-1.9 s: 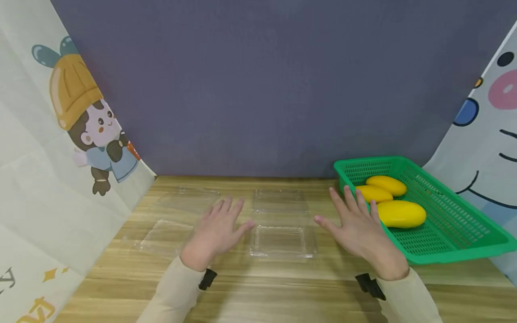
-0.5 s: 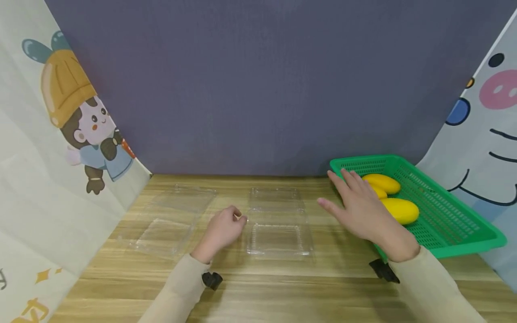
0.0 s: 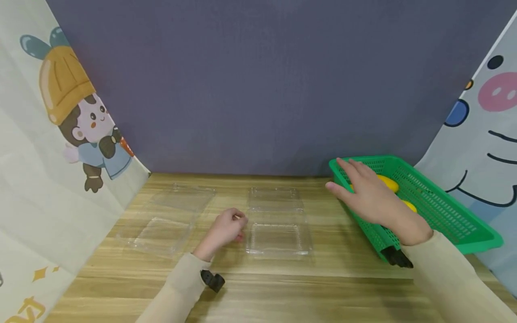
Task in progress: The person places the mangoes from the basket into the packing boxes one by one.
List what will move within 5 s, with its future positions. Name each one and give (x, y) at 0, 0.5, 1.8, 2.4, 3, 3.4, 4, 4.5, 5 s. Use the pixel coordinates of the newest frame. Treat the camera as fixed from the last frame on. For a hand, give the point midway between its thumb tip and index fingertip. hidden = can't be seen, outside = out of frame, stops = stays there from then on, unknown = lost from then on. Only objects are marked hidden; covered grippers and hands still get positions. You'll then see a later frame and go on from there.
right hand: (337, 172) (346, 164) (375, 157) (382, 168) (385, 180) (381, 183) (373, 183) (370, 186) (364, 187)

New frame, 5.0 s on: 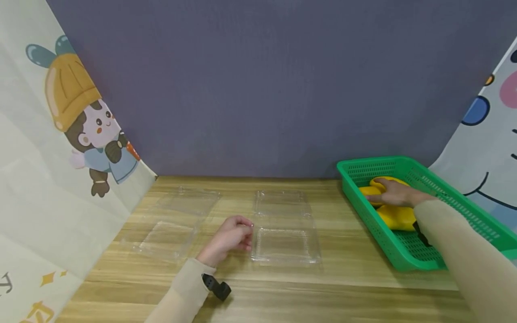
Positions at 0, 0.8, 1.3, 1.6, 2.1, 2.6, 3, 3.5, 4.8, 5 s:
yellow mango: (372, 194) (370, 195) (372, 195) (372, 195) (375, 189) (380, 184) (380, 177) (354, 178) (299, 211) (291, 212)
right hand: (374, 189) (373, 194) (376, 193) (375, 195) (381, 188) (387, 180) (384, 174) (360, 175) (301, 211) (294, 213)

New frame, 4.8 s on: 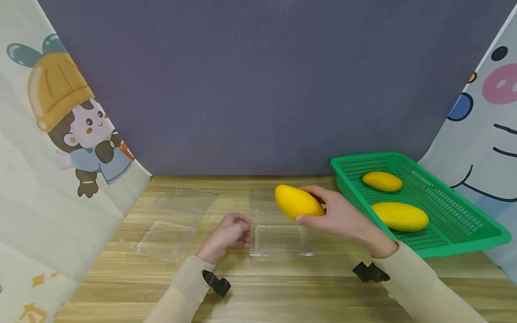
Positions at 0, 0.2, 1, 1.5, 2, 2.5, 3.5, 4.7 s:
yellow mango: (299, 204) (292, 206) (275, 217) (271, 225) (268, 229) (266, 230) (267, 233) (271, 236)
right hand: (299, 205) (292, 208) (275, 221) (273, 229) (272, 234) (268, 241) (269, 221) (298, 188)

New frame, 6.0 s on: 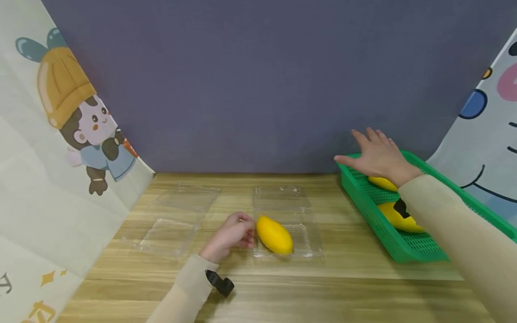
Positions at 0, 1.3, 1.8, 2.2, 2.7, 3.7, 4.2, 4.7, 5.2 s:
yellow mango: (384, 183) (384, 183) (384, 183) (383, 179) (381, 187) (385, 174) (381, 164) (363, 162) (350, 170)
right hand: (350, 143) (384, 153) (382, 167) (384, 174) (381, 183) (385, 165) (377, 157) (357, 154) (343, 162)

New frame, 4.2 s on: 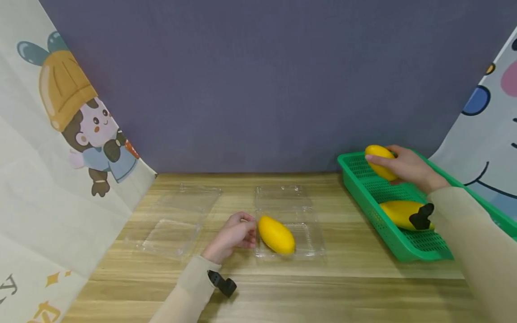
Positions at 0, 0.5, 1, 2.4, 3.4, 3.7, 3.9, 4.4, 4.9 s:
yellow mango: (382, 162) (363, 160) (350, 168) (307, 202) (294, 214) (291, 220) (290, 221) (294, 223) (296, 230)
right hand: (379, 155) (359, 153) (345, 161) (304, 202) (291, 216) (288, 221) (288, 222) (290, 218) (292, 222)

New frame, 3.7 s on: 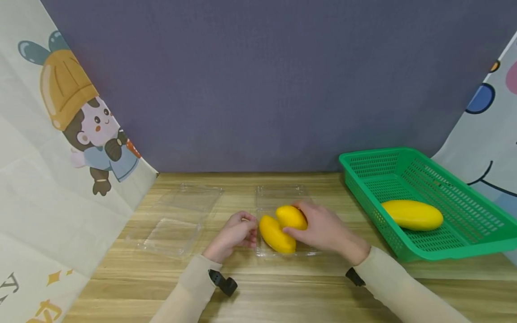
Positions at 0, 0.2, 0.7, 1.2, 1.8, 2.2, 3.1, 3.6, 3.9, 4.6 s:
yellow mango: (292, 219) (291, 221) (295, 222) (297, 229) (301, 231) stops
right hand: (289, 220) (289, 222) (291, 218) (293, 221) (293, 218) (302, 203) (314, 193) (313, 200) (314, 199) (316, 195)

